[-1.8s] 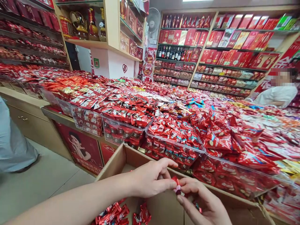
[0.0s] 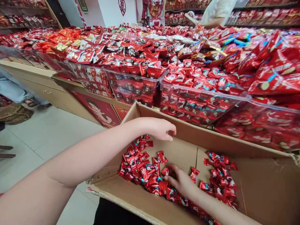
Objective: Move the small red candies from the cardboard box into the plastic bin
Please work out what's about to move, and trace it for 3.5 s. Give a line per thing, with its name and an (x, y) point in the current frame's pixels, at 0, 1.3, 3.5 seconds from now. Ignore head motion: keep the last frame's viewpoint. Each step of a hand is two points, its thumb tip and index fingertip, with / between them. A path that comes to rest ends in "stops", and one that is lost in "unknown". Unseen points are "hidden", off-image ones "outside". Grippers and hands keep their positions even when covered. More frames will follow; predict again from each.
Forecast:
small red candy: (165, 172) (195, 132) hidden
left hand: (173, 140)/(176, 136) (186, 149)/(195, 127) (179, 156)/(184, 143)
right hand: (169, 177)/(165, 170) (210, 144)/(207, 141) unknown

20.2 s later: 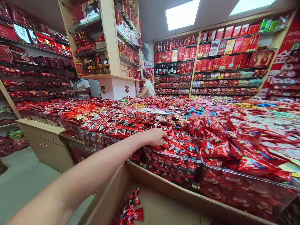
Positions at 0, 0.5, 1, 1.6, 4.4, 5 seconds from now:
small red and blue candy: hidden hidden outside (176, 212) hidden hidden
left hand: (162, 139)/(167, 141) outside (172, 220)/(178, 204) (174, 212)/(183, 199) (152, 168)/(152, 167) (154, 180)/(156, 182)

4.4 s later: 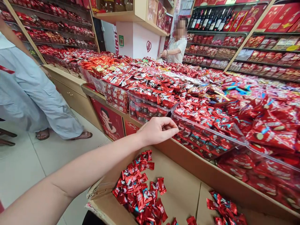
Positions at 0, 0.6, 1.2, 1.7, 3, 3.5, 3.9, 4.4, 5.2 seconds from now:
small red and blue candy: hidden hidden (198, 183) (198, 177) (207, 179) (235, 123) (216, 121) hidden hidden
small red and blue candy: hidden hidden (191, 195) (185, 181) hidden (193, 168) (191, 167) (193, 161) (199, 158)
left hand: (179, 131)/(177, 131) (177, 143)/(176, 144) (196, 189)/(201, 159) (184, 185)/(201, 175) (195, 177)/(206, 181) (195, 172)/(207, 168) (190, 171)/(202, 170) (192, 166)/(203, 163) (198, 166)/(203, 147)

